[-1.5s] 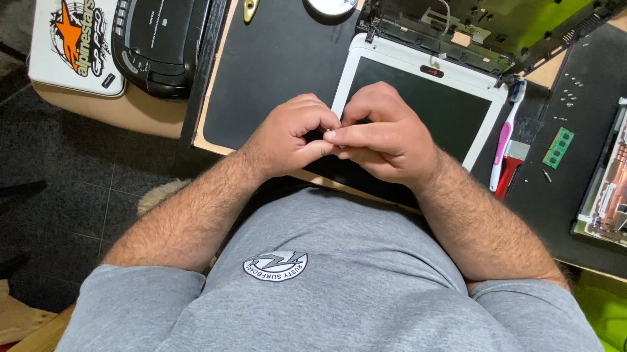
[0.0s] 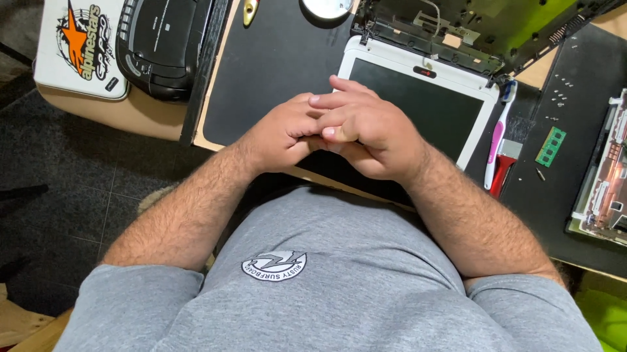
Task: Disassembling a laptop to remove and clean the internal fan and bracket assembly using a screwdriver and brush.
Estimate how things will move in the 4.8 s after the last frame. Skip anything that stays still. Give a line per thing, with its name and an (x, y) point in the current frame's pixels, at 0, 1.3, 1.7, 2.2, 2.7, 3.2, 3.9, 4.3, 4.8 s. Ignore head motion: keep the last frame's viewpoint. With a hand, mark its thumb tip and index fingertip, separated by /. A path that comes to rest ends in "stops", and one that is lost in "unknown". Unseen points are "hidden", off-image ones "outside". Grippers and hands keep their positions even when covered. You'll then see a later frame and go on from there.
left hand: (341, 140)/(335, 143) (334, 142)/(342, 142) (333, 145)/(336, 145) (337, 139)/(326, 144) (335, 144)/(334, 146) (339, 144)/(335, 143) (332, 141)/(324, 145) (328, 151)/(333, 135) (328, 150)/(330, 138)
right hand: (326, 145)/(324, 138) (319, 152)/(321, 142) (318, 156)/(323, 146) (322, 147)/(325, 137) (319, 154)/(323, 144) (317, 144)/(323, 138) (317, 145)/(324, 139) (321, 147)/(330, 143) (321, 151)/(324, 146)

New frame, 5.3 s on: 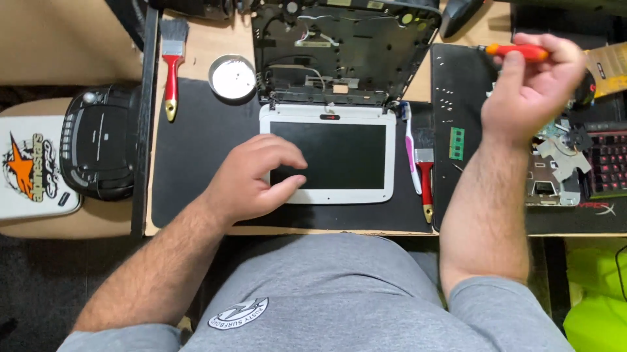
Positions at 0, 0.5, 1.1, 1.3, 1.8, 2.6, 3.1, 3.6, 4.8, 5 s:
orange-red screwdriver: (511, 52) (469, 59) (482, 61) (484, 82) (399, 128) (386, 140) (376, 149) (377, 150) (387, 155) (416, 167)
left hand: (301, 177)/(303, 168) (343, 162)/(342, 163) (340, 155)/(341, 156) (343, 148)/(348, 142) (344, 144)/(352, 125) (345, 147)/(347, 146) (346, 156)/(346, 152) (347, 160)/(347, 160) (349, 162)/(352, 143) (343, 153)/(348, 144)
right hand: (519, 52)/(543, 41) (471, 60)/(481, 49) (493, 60)/(505, 51) (509, 81)/(529, 73) (427, 121)/(439, 110) (403, 139)/(421, 125) (378, 155)/(396, 137) (385, 160)/(397, 139) (389, 164)/(413, 138) (419, 176)/(450, 160)

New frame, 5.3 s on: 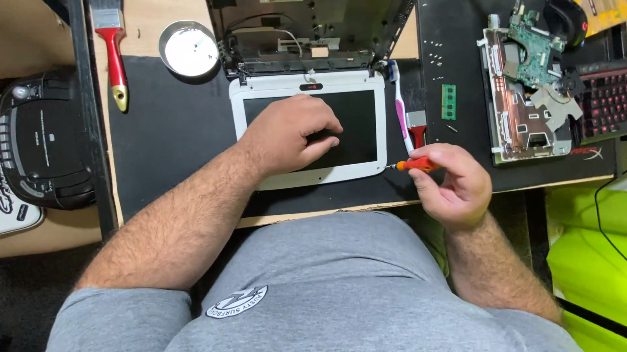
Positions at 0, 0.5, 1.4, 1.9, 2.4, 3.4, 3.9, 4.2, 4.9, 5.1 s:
orange-red screwdriver: (411, 164) (403, 167) (397, 167) (396, 166) (402, 168) stops
right hand: (408, 171)/(430, 155) (397, 171)/(409, 157) (402, 169)/(400, 164) (397, 171)/(400, 165) (399, 172)/(401, 165) (398, 180)/(403, 175) (398, 178)/(411, 175) (392, 181)/(407, 179) (396, 172)/(416, 172) (396, 176)/(409, 176)

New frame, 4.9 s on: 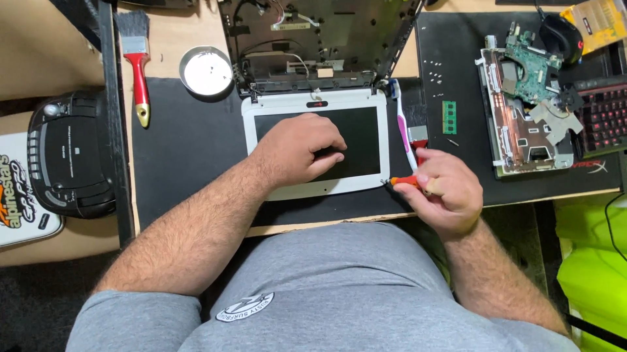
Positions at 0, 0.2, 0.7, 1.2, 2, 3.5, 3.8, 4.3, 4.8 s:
left hand: (340, 155)/(342, 149) (340, 155)/(341, 150) (341, 155)/(340, 150) (343, 158)/(343, 151) (399, 189)/(394, 189) (399, 191)/(400, 182) (393, 191)/(389, 181) (386, 192)/(380, 179) (381, 194)/(377, 181)
right hand: (397, 184)/(416, 184) (396, 187)/(409, 187) (396, 177)/(404, 175) (391, 182)/(409, 182) (399, 189)/(407, 184) (402, 182)/(414, 189) (395, 193)/(404, 196) (393, 189)/(404, 187) (392, 188)/(404, 188)

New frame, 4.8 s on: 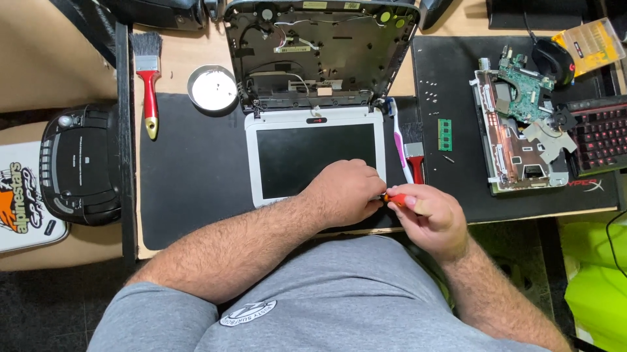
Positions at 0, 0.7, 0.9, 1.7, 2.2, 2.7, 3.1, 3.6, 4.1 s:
white netbook with opened black base: (316, 110) (316, 110) (316, 110) (318, 109) (312, 108) (304, 101) (344, 117) (379, 122) (340, 131)
orange-red screwdriver: (397, 198) (405, 198) (434, 194) (450, 195) (457, 197) stops
left hand: (377, 207)/(373, 194) (363, 204)/(365, 197) (363, 203)/(365, 197) (265, 32)/outside (296, 23)/(274, 13) outside/(231, 8) (213, 64)/(220, 95) (259, 178)/(275, 186) (253, 200)/(248, 160)
right hand: (386, 201)/(398, 201) (389, 202)/(411, 199) (423, 198)/(451, 202) (451, 207)/(462, 225) (447, 213)/(461, 219) (427, 238)/(439, 240) (383, 276)/(397, 196) (505, 201)/(528, 186) (478, 60)/(485, 55)

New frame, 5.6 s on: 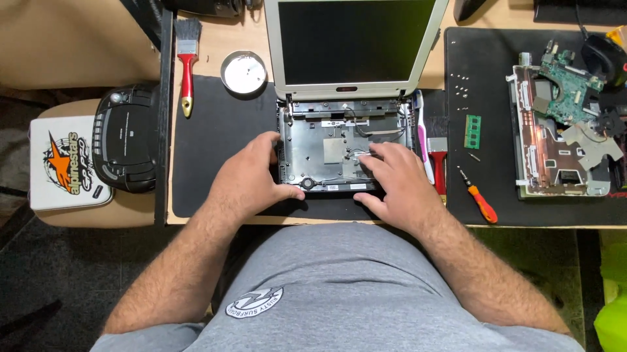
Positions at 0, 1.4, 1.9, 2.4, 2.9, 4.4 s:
black fan with metal bracket assembly: (594, 141) (594, 141) (594, 141) (594, 141) (605, 126) (380, 166)
left hand: (305, 199)/(276, 137) (288, 78)/(273, 32) (287, 80)/(279, 44) (282, 79)/(283, 57) (283, 76)/(273, 27) (379, 153)/(398, 124)
right hand: (357, 195)/(359, 156) (358, 191)/(365, 163) (358, 193)/(362, 171) (417, 165)/(432, 149) (573, 112)/outside (389, 195)/(414, 151)

